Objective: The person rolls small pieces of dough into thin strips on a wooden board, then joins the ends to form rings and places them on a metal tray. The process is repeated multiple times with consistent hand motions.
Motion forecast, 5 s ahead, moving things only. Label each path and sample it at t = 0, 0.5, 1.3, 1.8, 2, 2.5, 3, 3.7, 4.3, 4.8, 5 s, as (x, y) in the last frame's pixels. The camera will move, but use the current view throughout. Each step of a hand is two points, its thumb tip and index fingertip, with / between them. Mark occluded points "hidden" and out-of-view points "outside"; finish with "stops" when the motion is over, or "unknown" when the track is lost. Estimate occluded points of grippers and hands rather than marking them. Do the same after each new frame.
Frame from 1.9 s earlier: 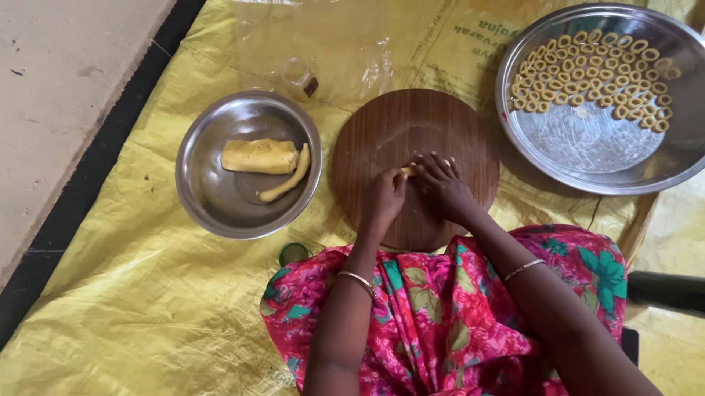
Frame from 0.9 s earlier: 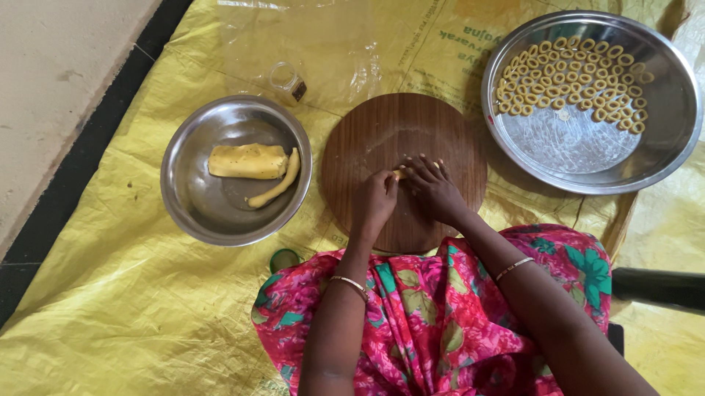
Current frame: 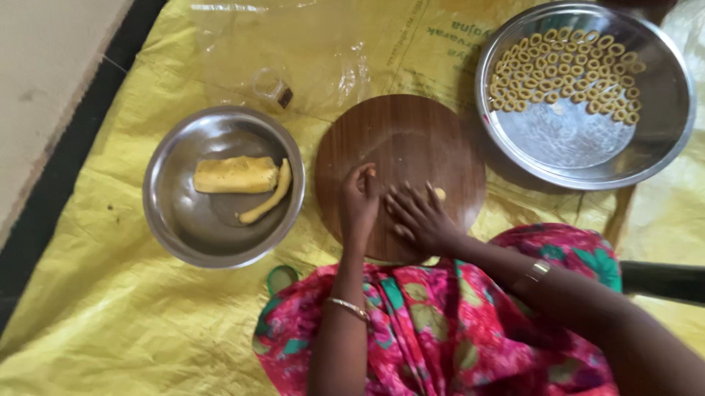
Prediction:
small yellow dough piece: (430, 197) (401, 161) (393, 185) (391, 181) (386, 174) hidden hidden hidden hidden (409, 190) (409, 192)
left hand: (372, 174)/(372, 169) (373, 172)/(376, 166) (380, 179)/(383, 174) (371, 178)/(374, 172) (371, 179)/(372, 173) (373, 179)/(374, 174) (376, 181)/(378, 174) (362, 180)/(364, 176) stops
right hand: (398, 229)/(391, 198) (365, 133)/(363, 104) (408, 195)/(391, 180) (404, 190)/(391, 158) (374, 178)/(377, 141) (388, 217)/(377, 196) (421, 208)/(411, 182) (381, 160)/(387, 128) (363, 160)/(358, 132) (376, 213)/(369, 186) (386, 217)/(375, 202)

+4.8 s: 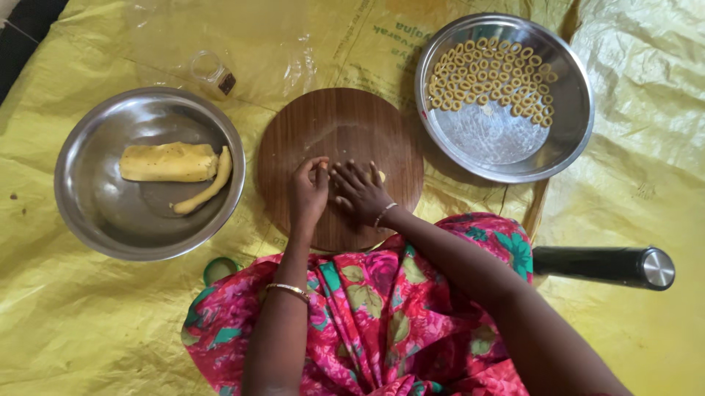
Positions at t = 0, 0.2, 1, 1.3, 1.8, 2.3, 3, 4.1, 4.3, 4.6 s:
small yellow dough piece: (373, 177) (374, 179) (373, 186) (372, 186) (375, 189) (378, 193) (370, 197) (350, 165) (355, 175) (356, 176)
right hand: (340, 199)/(334, 171) (351, 203)/(339, 188) (374, 196)/(369, 179) (368, 194)/(366, 167) (327, 147)/(322, 119) (362, 232)/(357, 198) (341, 226)/(336, 195) (361, 165)/(356, 153) (366, 185)/(360, 162) (302, 130)/(299, 101)

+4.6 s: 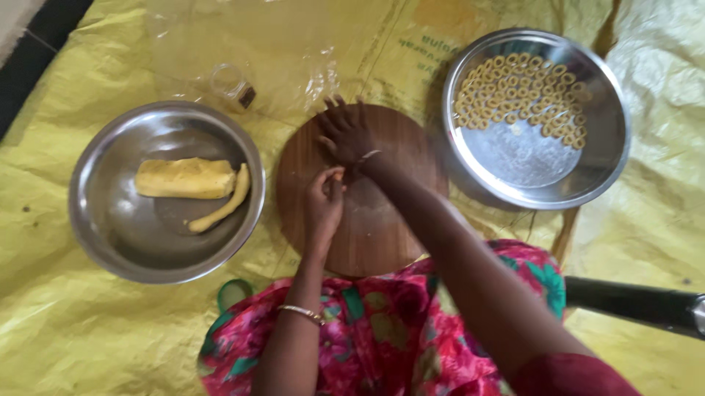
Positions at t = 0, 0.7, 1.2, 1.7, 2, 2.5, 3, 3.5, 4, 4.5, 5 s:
small yellow dough piece: (376, 190) (378, 191) (379, 191) (375, 184) (377, 190) (381, 199) (378, 192) (376, 184) (394, 194) (413, 204) (395, 160)
left hand: (340, 172)/(342, 168) (341, 174)/(345, 167) (340, 176)/(342, 170) (346, 173)/(348, 168) (345, 179)/(347, 174) (331, 176)/(329, 166) (329, 177)/(324, 167) (318, 199)/(273, 193) (338, 217)/(314, 217) (339, 217)/(297, 213) (334, 217)/(293, 211)
right hand: (320, 141)/(318, 112) (338, 176)/(329, 141) (351, 225)/(345, 208) (379, 203)/(371, 178) (339, 140)/(342, 110) (358, 230)/(357, 199) (337, 175)/(334, 145) (390, 184)/(380, 174) (359, 164)/(360, 131) (401, 242)/(390, 211) (348, 153)/(351, 122)

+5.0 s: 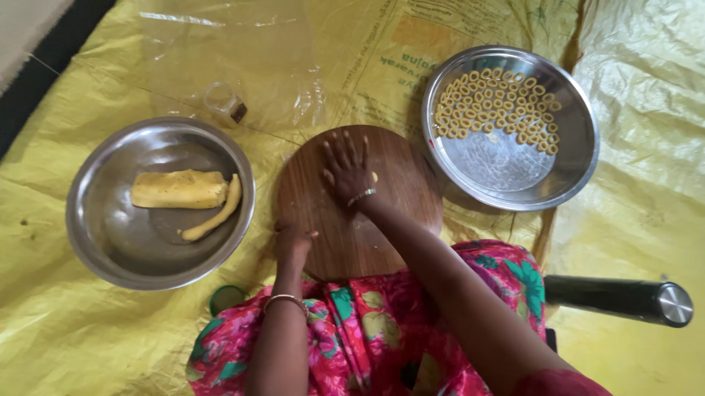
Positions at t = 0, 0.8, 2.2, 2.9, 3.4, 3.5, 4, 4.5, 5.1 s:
small yellow dough piece: (369, 177) (360, 181) (382, 218) (376, 206) (360, 209) (358, 205) (347, 186) (352, 207) (362, 193)
left hand: (313, 234)/(273, 228) (309, 232)/(269, 227) (341, 206)/(319, 182) (338, 206)/(316, 184) (336, 199)/(318, 178) (337, 197)/(319, 178) (334, 199)/(316, 183) (336, 199)/(328, 185) (359, 195)/(355, 183)
right hand: (324, 170)/(326, 142) (314, 175)/(313, 146) (372, 252)/(372, 218) (341, 229)/(344, 201) (372, 215)/(360, 197) (359, 215)/(355, 195) (343, 192)/(350, 164) (360, 216)/(359, 200) (363, 207)/(360, 189)

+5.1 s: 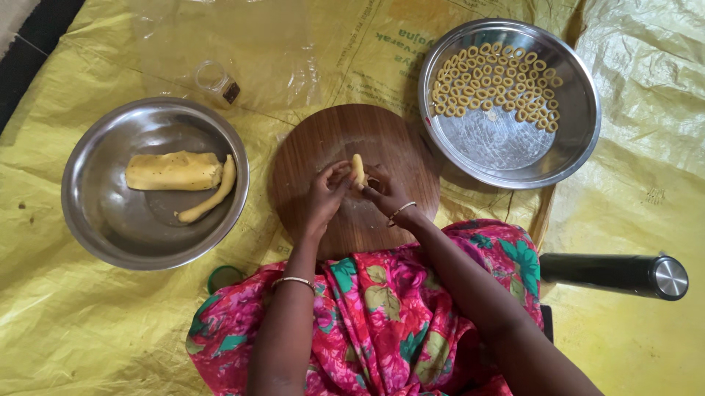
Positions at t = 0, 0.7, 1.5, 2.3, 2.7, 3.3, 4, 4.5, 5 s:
small yellow dough piece: (358, 172) (351, 182) (330, 175) hidden hidden hidden (368, 159) stops
tiny yellow dough scrap: hidden hidden (352, 158) (222, 192) (180, 228) stops
left hand: (354, 174)/(350, 162) (352, 178)/(347, 178) (325, 168)/(327, 166) (316, 176)/(317, 171) (303, 166)/(320, 156) (357, 161)/(361, 169) (408, 179)/(403, 170) (246, 45)/(250, 28) (309, 117)/(304, 110)
right hand: (358, 187)/(356, 168) (361, 189)/(358, 172) (358, 154)/(351, 148) (237, 169)/(207, 161) (323, 186)/(307, 165) (364, 140)/(355, 124) (354, 69)/(349, 54) (312, 251)/(282, 224) (316, 155)/(314, 136)

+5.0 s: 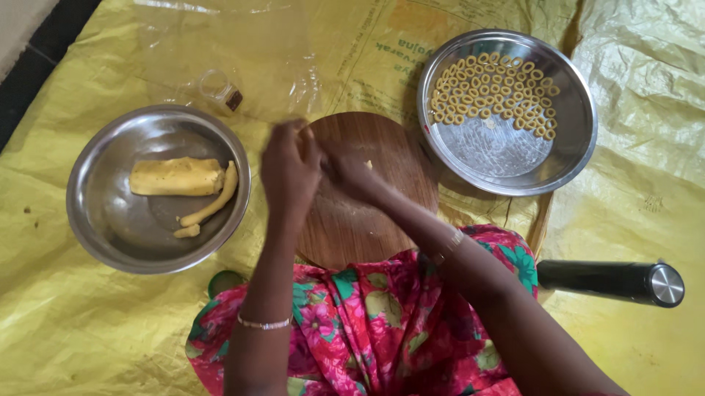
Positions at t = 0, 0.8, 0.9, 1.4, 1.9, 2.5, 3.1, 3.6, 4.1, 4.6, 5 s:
small yellow dough piece: (367, 165) hidden hidden hidden (357, 203) (360, 181) (361, 198) (361, 180) hidden hidden hidden
left hand: (308, 128)/(304, 121) (328, 180)/(329, 175) (323, 180)/(323, 175) (318, 169)/(321, 163) (316, 169)/(321, 165) (321, 167)/(325, 163) (325, 170)/(329, 167) (324, 169)/(328, 165) (327, 172)/(330, 169) stops
right hand: (316, 165)/(313, 145) (313, 139)/(316, 108) (310, 138)/(318, 106) (334, 201)/(331, 170) (335, 235)/(329, 210) (364, 188)/(364, 161) (359, 237)/(353, 207) (324, 199)/(326, 168) (392, 199)/(383, 181) (364, 161)/(386, 133) (357, 158)/(362, 128)

